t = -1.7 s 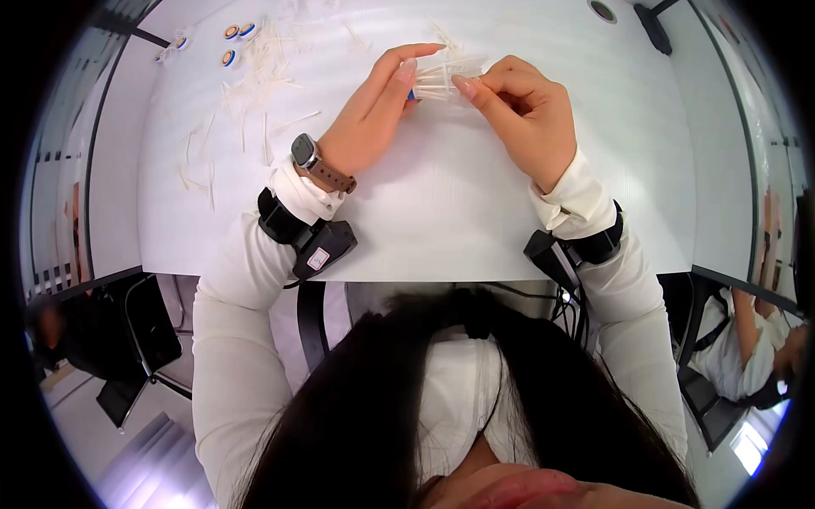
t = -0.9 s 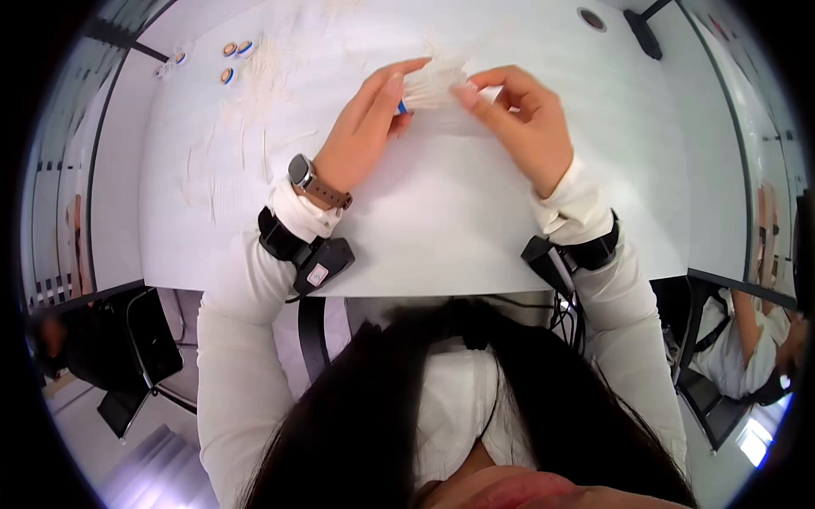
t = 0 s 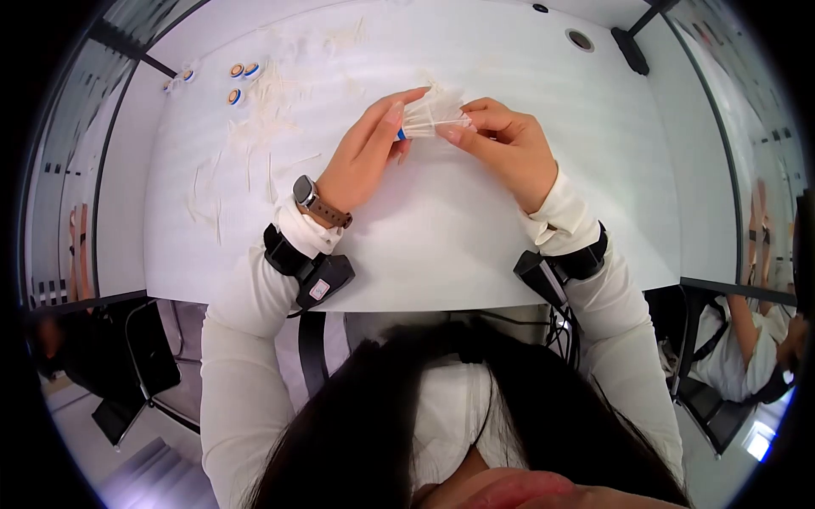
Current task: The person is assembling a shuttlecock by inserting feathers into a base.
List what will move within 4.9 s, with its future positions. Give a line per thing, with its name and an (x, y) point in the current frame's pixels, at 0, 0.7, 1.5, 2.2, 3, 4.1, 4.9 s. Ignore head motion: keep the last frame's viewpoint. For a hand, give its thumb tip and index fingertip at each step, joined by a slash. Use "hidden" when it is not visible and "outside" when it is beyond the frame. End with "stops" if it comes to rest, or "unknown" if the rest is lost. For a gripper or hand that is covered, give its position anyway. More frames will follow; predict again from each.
white shuttlecock with blue band: (430, 115) (433, 115) (433, 108) (436, 181) (424, 199) (220, 73) (178, 170)
left hand: (398, 109)/(424, 96) (403, 112)/(424, 95) (396, 112)/(419, 98) (417, 183)/(430, 164) (412, 155)/(416, 176) (244, 76)/(234, 65) (188, 173)/(196, 152)
right hand: (448, 134)/(442, 128) (445, 134)/(457, 132) (502, 93)/(474, 98) (484, 119)/(474, 73) (435, 152)/(452, 97) (427, 154)/(430, 106) (434, 152)/(434, 112)

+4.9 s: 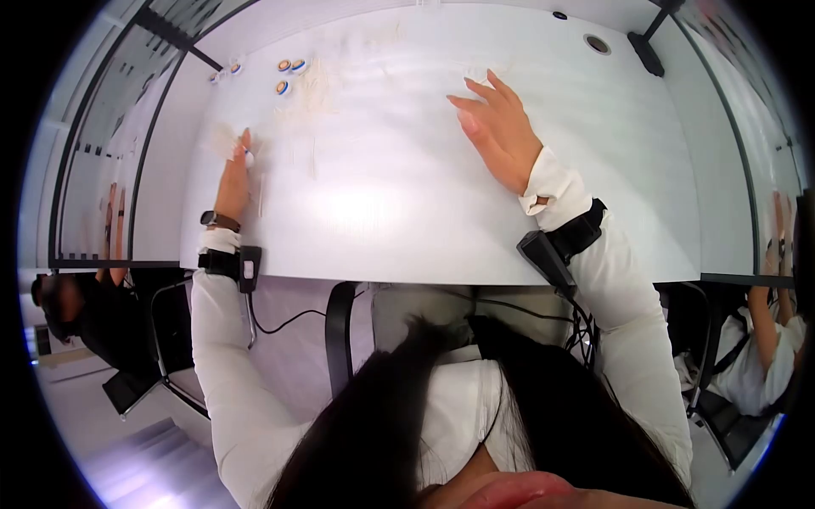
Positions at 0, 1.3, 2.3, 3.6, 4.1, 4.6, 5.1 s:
white shuttlecock with blue band: (229, 145) (438, 70) (415, 56) (443, 95) (444, 85) (447, 94) (409, 88)
bunch of loose white feathers: (293, 117) (454, 128) (449, 133) (450, 144) stops
single white feather: hidden hidden hidden (481, 94) (480, 93) (480, 93) (465, 105)
left hand: (239, 147)/(247, 133) (445, 74)/(466, 78) (427, 77)/(430, 75) (442, 117)/(453, 100) (444, 111)/(448, 89) (442, 115)/(443, 92) (443, 106)/(429, 89)
right hand: (456, 129)/(458, 102) (492, 82)/(504, 62) (467, 121)/(474, 98) (489, 90)/(486, 79) (488, 82)/(481, 85) (484, 95)/(482, 92) (473, 109)/(472, 103)

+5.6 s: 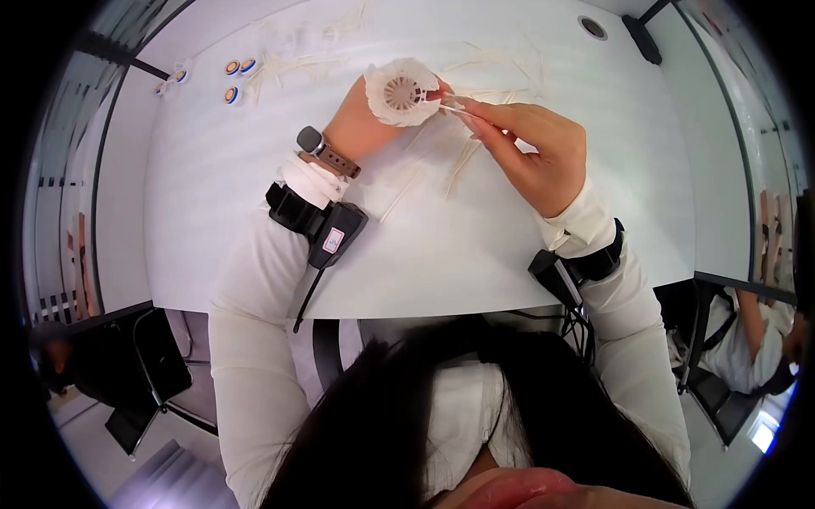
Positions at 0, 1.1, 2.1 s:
white shuttlecock with blue band: (402, 92) (431, 109) (430, 109)
left hand: (434, 107)/(442, 90) (446, 131)/(442, 101) (446, 136)/(449, 104)

